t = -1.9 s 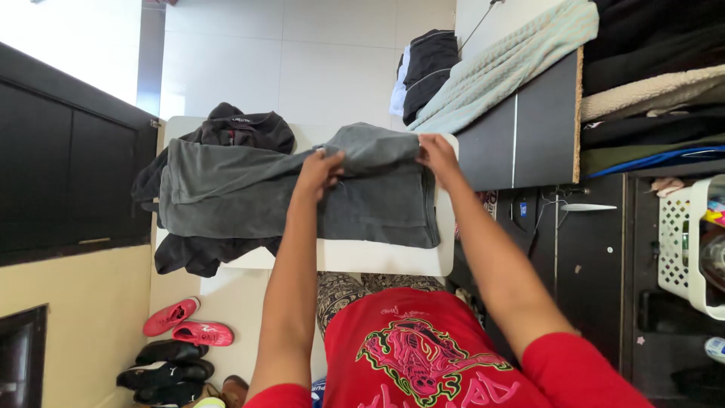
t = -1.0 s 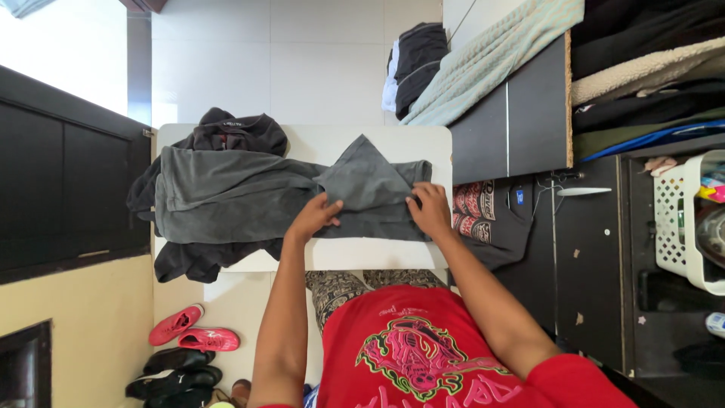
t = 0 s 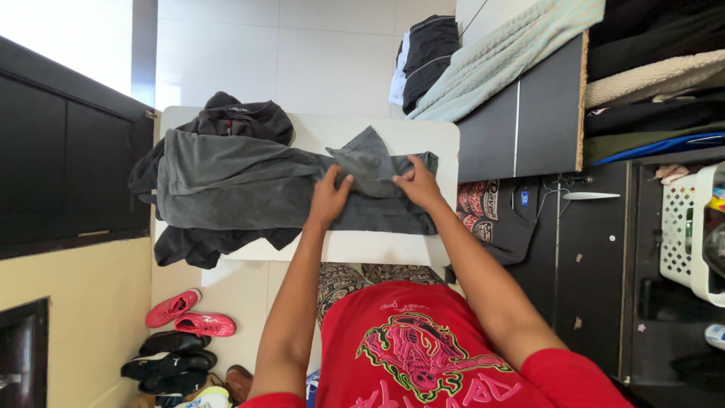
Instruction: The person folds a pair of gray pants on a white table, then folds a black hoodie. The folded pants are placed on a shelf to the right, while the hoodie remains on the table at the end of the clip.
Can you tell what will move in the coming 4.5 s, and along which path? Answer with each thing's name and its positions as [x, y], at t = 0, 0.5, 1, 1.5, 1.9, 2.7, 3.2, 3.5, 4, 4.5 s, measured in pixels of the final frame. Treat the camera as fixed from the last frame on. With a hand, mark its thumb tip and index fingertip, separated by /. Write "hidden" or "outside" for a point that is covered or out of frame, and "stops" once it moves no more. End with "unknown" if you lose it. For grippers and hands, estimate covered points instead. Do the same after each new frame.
gray pants: [297, 188] [296, 188] [299, 190] [301, 190] [293, 187] [292, 187] [301, 180] [298, 192] [284, 193] [282, 195]
left hand: [351, 178]/[347, 174] [343, 191]/[344, 179] [345, 206]/[340, 206] [345, 214]/[340, 213] [339, 197]/[322, 194] [320, 190]/[308, 196] [312, 183]/[312, 188] [272, 169]/[262, 171] [223, 169]/[225, 173] [174, 148]/[165, 144]
right hand: [393, 178]/[408, 157] [417, 176]/[414, 170] [416, 192]/[420, 193] [417, 209]/[422, 217] [413, 200]/[426, 199] [418, 196]/[423, 192] [317, 210]/[319, 183] [317, 202]/[318, 200] [266, 208]/[268, 185] [256, 199]/[252, 193]

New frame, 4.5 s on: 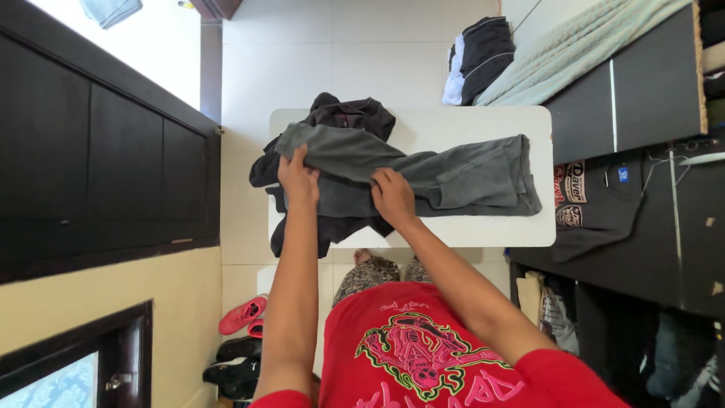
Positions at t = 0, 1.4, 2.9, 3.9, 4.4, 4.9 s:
left hand: [306, 139]/[288, 140] [314, 134]/[318, 117] [391, 197]/[388, 166] [451, 181]/[449, 174] [434, 186]/[431, 181] [452, 170]/[446, 165]
right hand: [375, 184]/[371, 179] [424, 157]/[427, 151] [480, 183]/[497, 168] [503, 203]/[511, 187] [511, 206]/[509, 183] [503, 180]/[503, 168]

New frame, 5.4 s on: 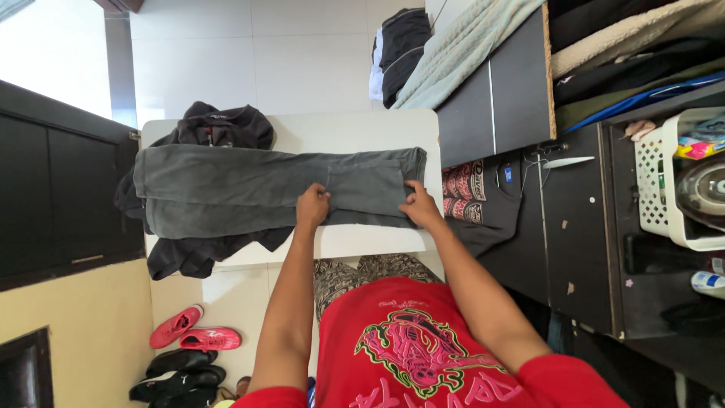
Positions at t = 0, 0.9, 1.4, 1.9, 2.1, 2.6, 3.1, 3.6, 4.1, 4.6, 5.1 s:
gray pants: [283, 190] [285, 187] [284, 189] [290, 190] [290, 187] [281, 191] [276, 195] [275, 196] [264, 199] [269, 199] [280, 198]
left hand: [327, 194]/[323, 190] [326, 193]/[323, 197] [318, 197]/[313, 197] [273, 210]/[277, 197] [256, 203]/[262, 192] [215, 195]/[218, 187] [159, 205]/[168, 203] [175, 158]/[162, 148] [163, 158]/[158, 154] [158, 160]/[158, 158] [177, 141]/[175, 123]
right hand: [399, 208]/[406, 185] [398, 176]/[405, 177] [405, 176]/[412, 169] [317, 195]/[316, 189] [281, 210]/[280, 202] [258, 199]/[253, 193] [260, 210]/[255, 201] [204, 214]/[200, 205] [170, 254]/[146, 213] [183, 226]/[171, 212] [225, 209]/[220, 199]

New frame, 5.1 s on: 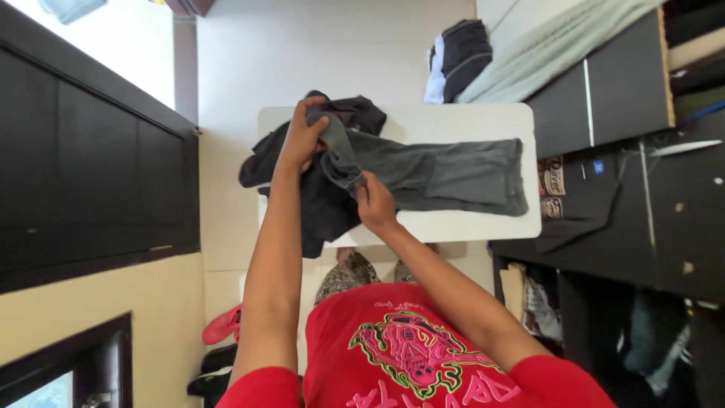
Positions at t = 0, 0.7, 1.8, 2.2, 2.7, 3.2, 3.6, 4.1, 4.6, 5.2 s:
gray pants: [417, 175] [464, 170] [464, 171] [467, 170] [468, 170] [466, 171] [462, 177] stops
left hand: [327, 118]/[323, 102] [484, 140]/[489, 132] [475, 208]/[476, 202] [455, 208]/[460, 193] [421, 209]/[420, 186] [418, 198]/[407, 183] [415, 210]/[407, 199] [409, 203]/[398, 200] [470, 209]/[465, 190] [473, 164]/[456, 164]
right hand: [360, 185]/[356, 175] [480, 197]/[482, 188] [520, 205]/[519, 215] [530, 198]/[538, 194] [502, 209]/[493, 193] [509, 212]/[516, 203] [513, 215]/[518, 207] [521, 206]/[521, 203] [516, 186]/[522, 182] [521, 185]/[527, 177]

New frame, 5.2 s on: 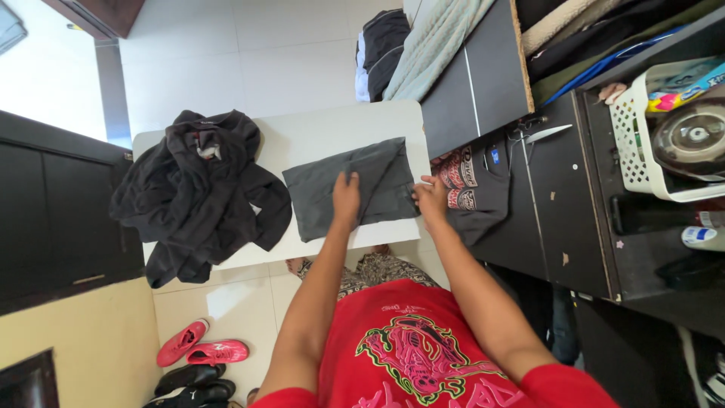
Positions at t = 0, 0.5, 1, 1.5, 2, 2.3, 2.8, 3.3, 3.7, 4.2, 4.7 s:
left hand: [356, 171]/[346, 171] [335, 171]/[333, 161] [349, 171]/[345, 164] [394, 215]/[394, 198] [382, 194]/[384, 187] [378, 196]/[381, 190] [369, 195]/[373, 190] [356, 198]/[358, 193] [361, 199]/[360, 194] [366, 207]/[362, 194] [364, 227]/[363, 211]
right hand: [415, 187]/[423, 178] [401, 172]/[412, 167] [409, 169]/[410, 175] [412, 182]/[422, 182] [390, 178]/[417, 161] [391, 172]/[402, 166] [397, 160]/[411, 158] [403, 165]/[402, 156] [395, 148]/[403, 143] [398, 168]/[413, 169] [414, 189]/[420, 190]

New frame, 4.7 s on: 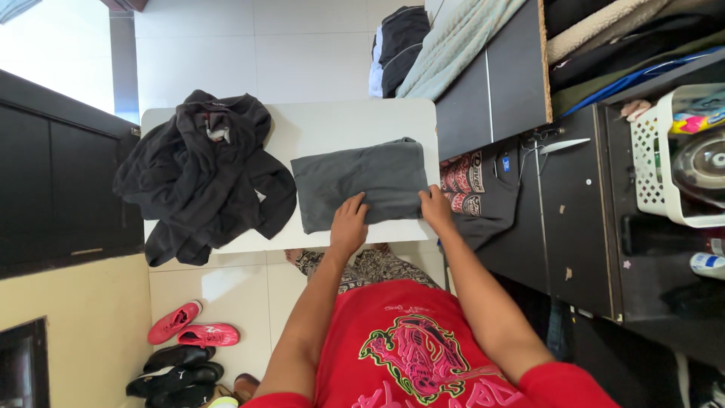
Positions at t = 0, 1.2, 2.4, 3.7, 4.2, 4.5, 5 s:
gray pants: [360, 184] [362, 183] [331, 180] [346, 180] [347, 181] [349, 182] [351, 197]
left hand: [366, 226]/[366, 210] [325, 210]/[316, 209] [272, 208]/[295, 180] [365, 221]/[370, 217] [332, 198]/[313, 188] [334, 204]/[321, 184] [318, 183]/[308, 169]
right hand: [419, 192]/[425, 194] [351, 220]/[345, 197] [291, 128]/[296, 130] [375, 168]/[383, 168] [370, 192]/[377, 193] [369, 178]/[378, 163] [370, 163]/[382, 156]

